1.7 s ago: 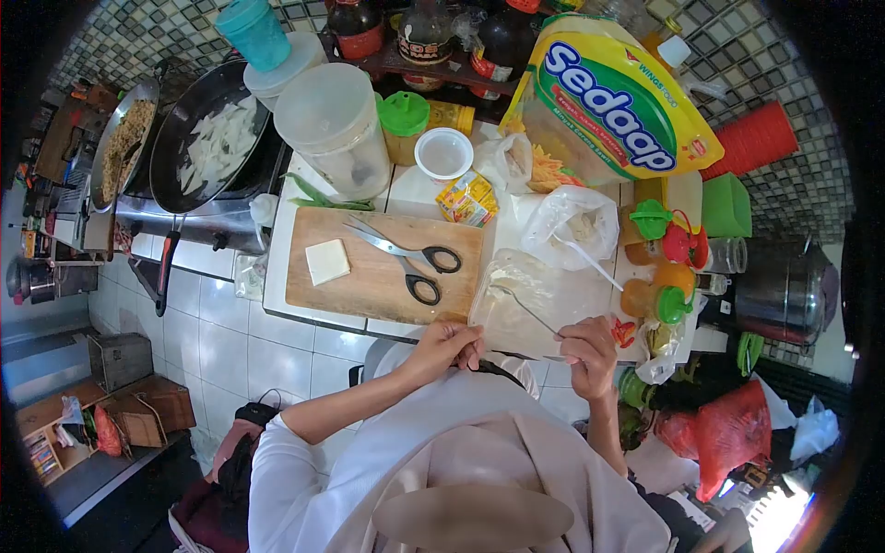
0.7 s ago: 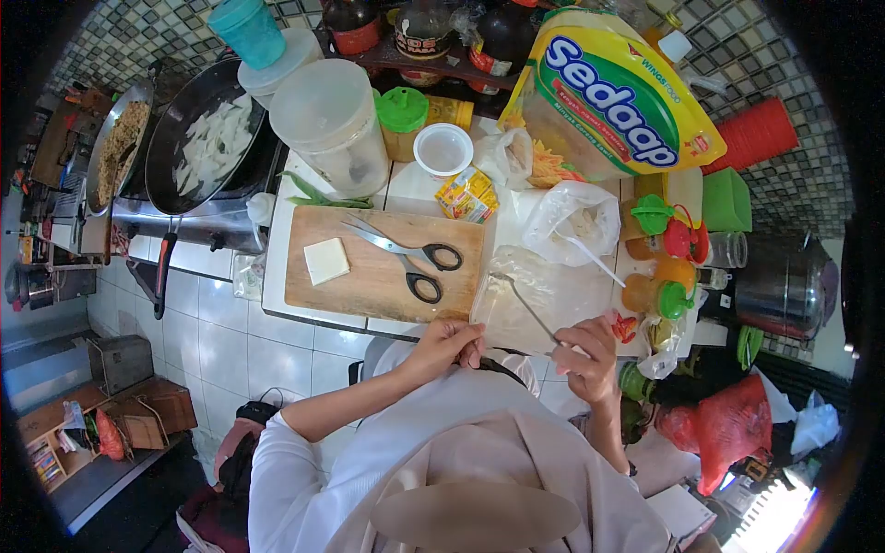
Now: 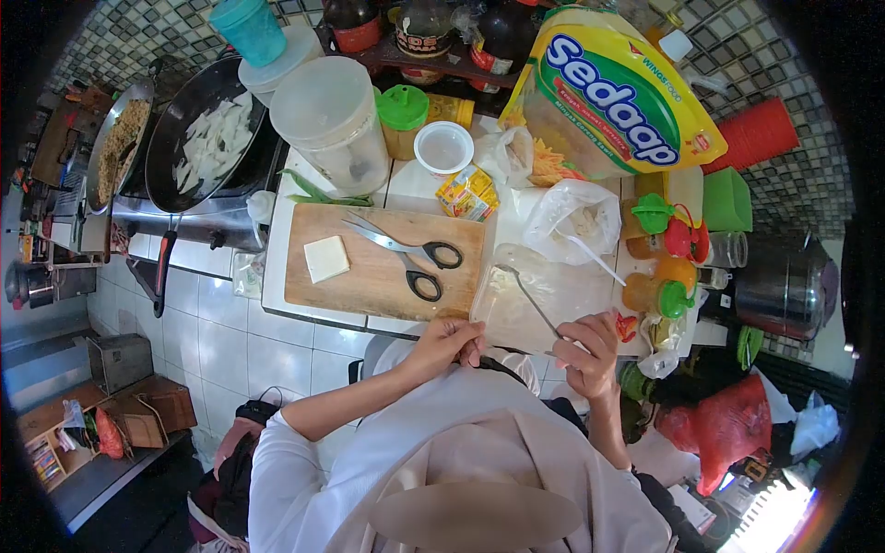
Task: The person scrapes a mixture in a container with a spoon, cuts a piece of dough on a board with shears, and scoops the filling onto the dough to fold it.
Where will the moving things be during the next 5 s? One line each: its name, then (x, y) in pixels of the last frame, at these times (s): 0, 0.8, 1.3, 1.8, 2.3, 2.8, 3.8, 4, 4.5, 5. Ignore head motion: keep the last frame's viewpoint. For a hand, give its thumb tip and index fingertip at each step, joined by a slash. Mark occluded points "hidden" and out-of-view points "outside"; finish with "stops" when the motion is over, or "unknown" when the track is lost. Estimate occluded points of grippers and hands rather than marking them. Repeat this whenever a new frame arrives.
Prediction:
right hand: (557, 362)/(555, 348) (556, 360)/(560, 347) (564, 355)/(569, 345) (571, 343)/(571, 340) (569, 346)/(571, 344) (567, 340)/(567, 339) (571, 354)/(572, 351) (574, 333)/(570, 336) (552, 352)/(555, 349) (571, 345)/(571, 343)

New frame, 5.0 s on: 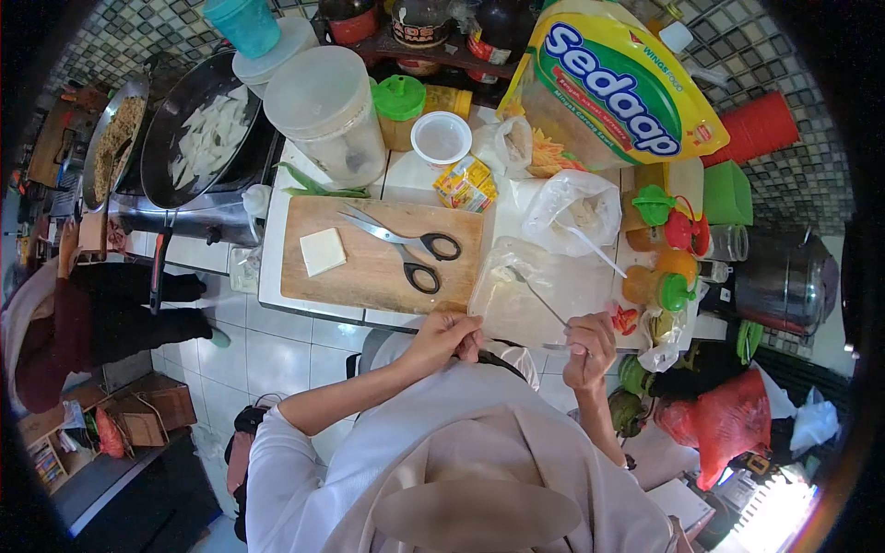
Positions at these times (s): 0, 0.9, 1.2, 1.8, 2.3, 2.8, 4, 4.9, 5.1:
clear rectangular plastic container: (541, 293) (540, 297) (541, 296) (545, 303) (561, 303) (534, 277) (450, 252) (445, 257) (455, 267)
metal spoon: (542, 300) (523, 324) (541, 311) (557, 297) (586, 295) (587, 273) (513, 253) (503, 256) (513, 272)
white plastic spoon: (589, 242) (589, 242) (589, 242) (589, 242) (589, 242) (589, 242) (589, 242) (609, 241) (618, 241)
left hand: (478, 317)/(478, 342) (478, 320)/(476, 345) (478, 319)/(476, 346) (483, 326)/(477, 351) (497, 325)/(490, 352) (497, 311)/(471, 263) (416, 271)/(378, 218) (411, 277)/(372, 217) (423, 285)/(381, 222)
right hand: (572, 337)/(571, 336) (536, 380)/(545, 370) (567, 361)/(568, 354) (615, 306)/(598, 310) (636, 302)/(613, 309) (629, 296)/(604, 304) (618, 289)/(639, 285) (650, 267)/(627, 268) (661, 274)/(641, 269)

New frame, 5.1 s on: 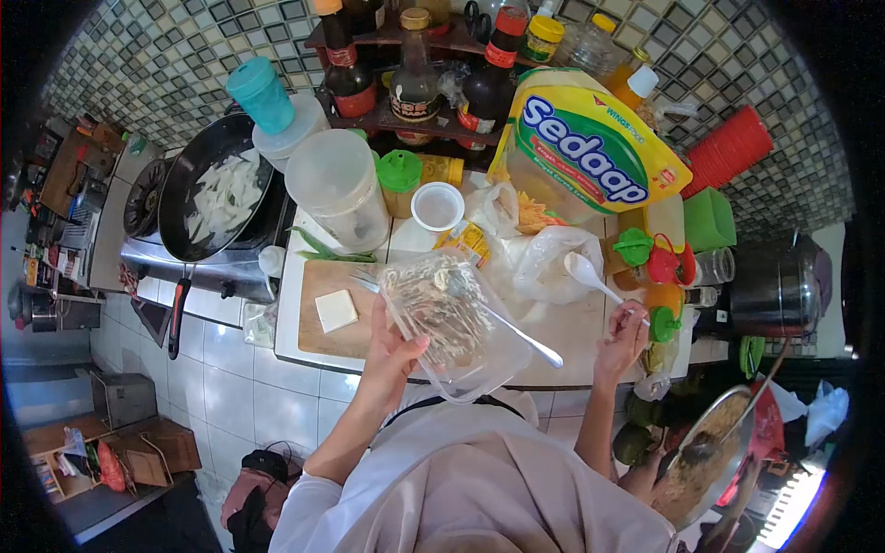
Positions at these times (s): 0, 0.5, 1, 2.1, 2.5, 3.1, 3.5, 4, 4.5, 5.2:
clear rectangular plastic container: (454, 322) (466, 329) (471, 331) (472, 337) (475, 341) (470, 340) (464, 339) (456, 336) (415, 318) (413, 316)
metal spoon: (503, 324) (511, 332) (520, 338) (516, 342) (519, 347) (517, 346) (510, 344) (501, 336) (466, 317) (465, 312)
white plastic spoon: (600, 285) (592, 276) (591, 283) (534, 289) (512, 304) (515, 295) (512, 283) (530, 252) (464, 221) (462, 216)
left hand: (426, 338)/(388, 285) (439, 348)/(398, 294) (443, 348)/(399, 294) (441, 354)/(398, 299) (443, 355)/(401, 301) (441, 353)/(398, 299) (436, 355)/(395, 299) (429, 354)/(387, 299) (389, 343)/(349, 294) (386, 336)/(348, 289)
right hand: (642, 309)/(623, 308) (624, 297)/(606, 291) (620, 303)/(601, 296) (599, 319)/(573, 316) (559, 323)/(538, 325) (573, 313)/(547, 315) (582, 276)/(552, 284) (591, 254)/(566, 260) (504, 229)/(483, 230) (500, 215)/(479, 224)

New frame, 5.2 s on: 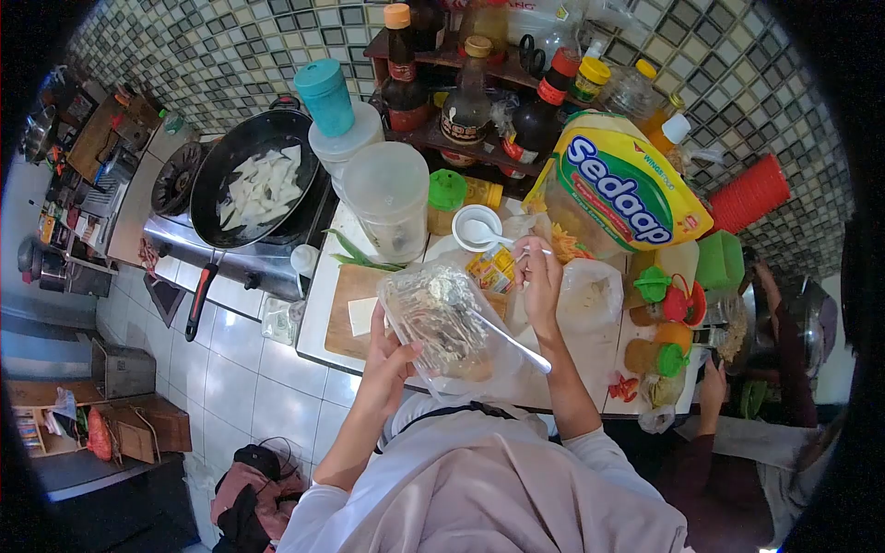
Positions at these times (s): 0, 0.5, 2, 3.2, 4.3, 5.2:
clear rectangular plastic container: (447, 329) (449, 318) (457, 321) (458, 322) (462, 328) (466, 330)
metal spoon: (496, 330) (498, 315) (505, 321) (508, 326) (513, 333) (517, 335)
white plastic spoon: (501, 241) (511, 247) (511, 247) (602, 296) (594, 312) (605, 312)
left hand: (421, 345)/(386, 297) (425, 331)/(388, 291) (431, 333)/(392, 293) (432, 336)/(394, 292) (439, 343)/(399, 294) (442, 343)/(406, 294)
right hand: (536, 243)/(516, 249) (567, 259)/(542, 257) (535, 279)/(523, 269) (644, 321)/(629, 316) (616, 320)/(603, 326) (625, 328)/(646, 309)

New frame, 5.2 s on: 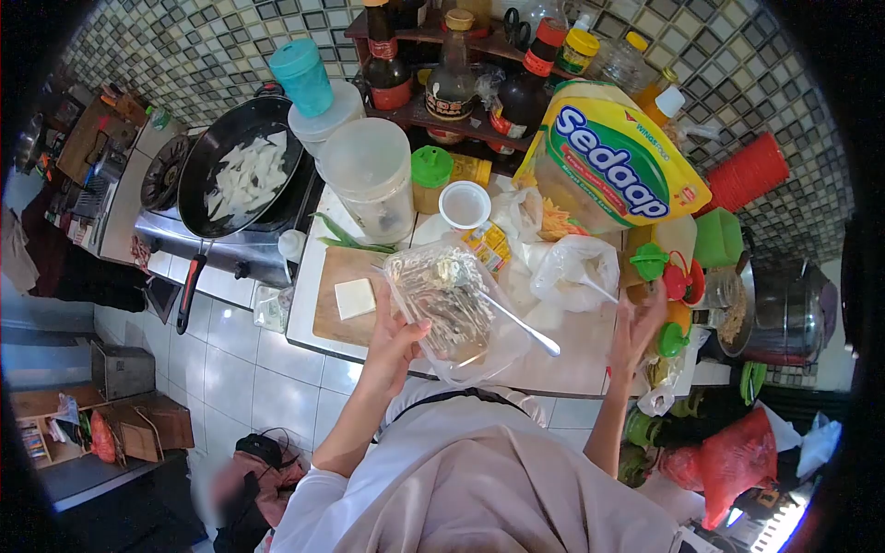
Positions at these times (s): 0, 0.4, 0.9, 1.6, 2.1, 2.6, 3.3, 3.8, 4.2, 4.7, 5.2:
metal spoon: (507, 314) (508, 310) (496, 309) (488, 321) (475, 319) (473, 321) (473, 328) (497, 314) (474, 311) (482, 314) (475, 323)
left hand: (429, 323)/(392, 274) (429, 324)/(390, 277) (443, 332)/(396, 284) (444, 339)/(392, 293) (443, 341)/(392, 293) (438, 341)/(388, 294) (435, 338)/(388, 292) stops
right hand: (622, 306)/(643, 286) (519, 352)/(528, 320) (520, 339)/(514, 324) (501, 357)/(500, 342) (495, 359)/(491, 346) (502, 357)/(493, 344) (494, 359)/(485, 348) (512, 340)/(511, 335) (493, 350)/(489, 341) (500, 356)/(495, 341) (496, 366)/(492, 356)

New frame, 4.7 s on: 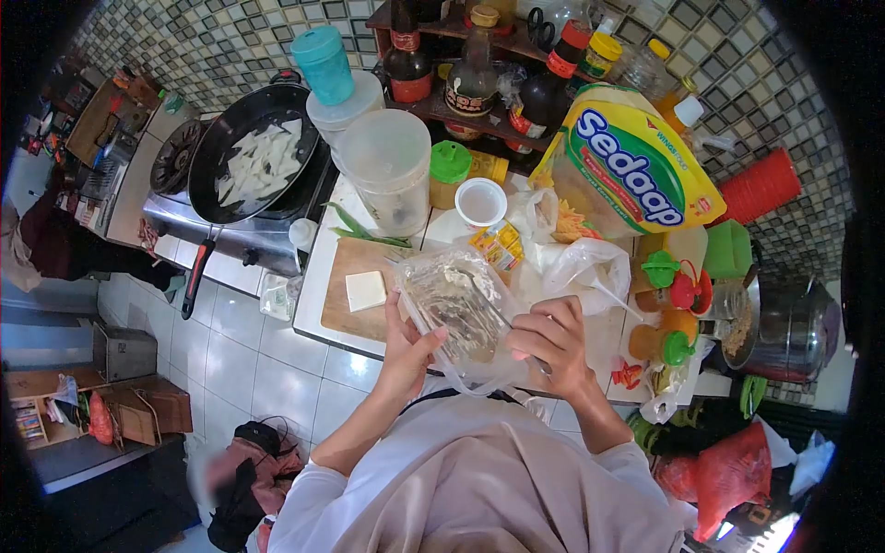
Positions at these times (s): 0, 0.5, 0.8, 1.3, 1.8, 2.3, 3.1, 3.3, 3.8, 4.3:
clear rectangular plastic container: (460, 317) (461, 316) (460, 316) (463, 315) (461, 317) (462, 321) (464, 318) (464, 318) (471, 322) (474, 328)
right hand: (512, 356)/(509, 340) (508, 366)/(504, 356) (509, 362)/(505, 354) (508, 357)/(505, 345) (503, 365)/(501, 352) (500, 354)/(499, 351) (502, 347)/(503, 342) (518, 332)/(523, 324) (529, 326)/(530, 320) (528, 344)/(528, 332)

